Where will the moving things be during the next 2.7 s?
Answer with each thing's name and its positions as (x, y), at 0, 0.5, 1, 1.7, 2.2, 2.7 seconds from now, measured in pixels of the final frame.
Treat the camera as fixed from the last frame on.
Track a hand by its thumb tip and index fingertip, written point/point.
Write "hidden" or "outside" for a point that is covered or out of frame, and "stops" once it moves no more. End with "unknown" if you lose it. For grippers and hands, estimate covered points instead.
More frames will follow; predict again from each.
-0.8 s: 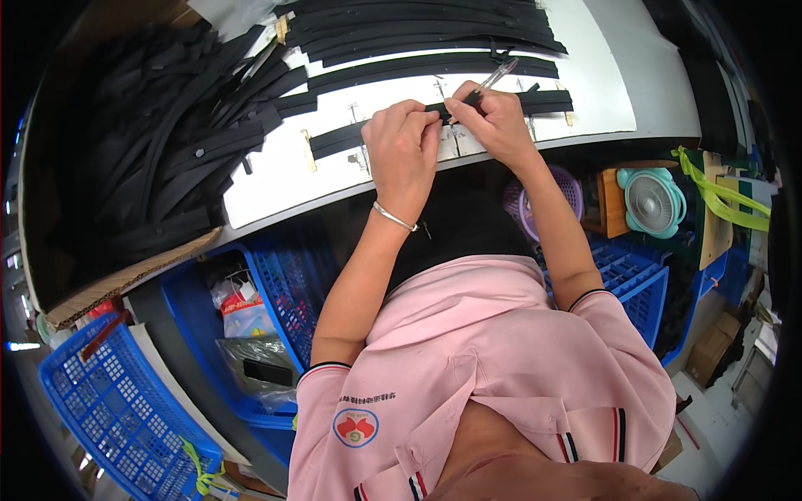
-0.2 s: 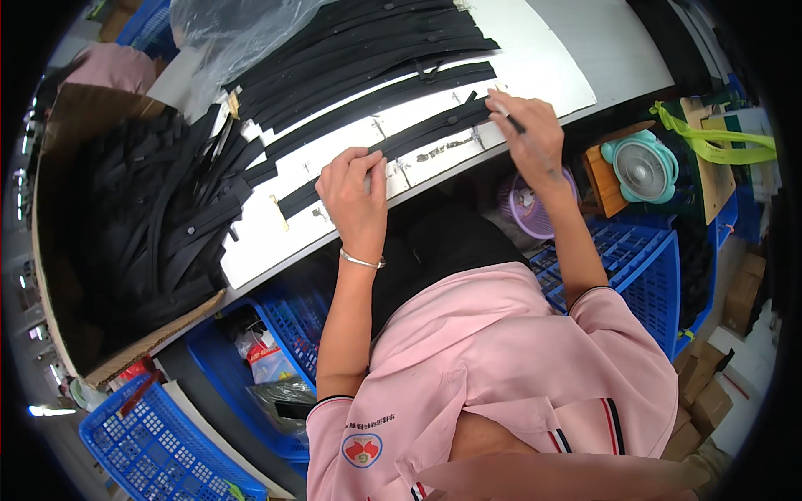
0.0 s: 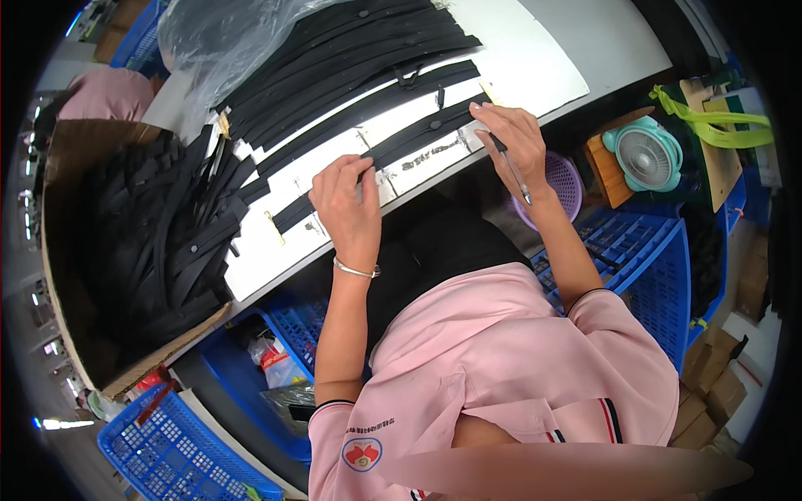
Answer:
clear pen with black grip: (509, 163) (511, 158) (496, 82) (480, 91) (490, 90) (486, 92)
black zipper strip: (382, 153) (373, 164) stops
left hand: (373, 170)/(369, 161) (442, 134)/(439, 127) stops
right hand: (476, 130)/(475, 110) (479, 127)/(477, 109) (453, 96)/(456, 101) (444, 103)/(458, 112) (455, 107)/(458, 113) (455, 114)/(457, 117)

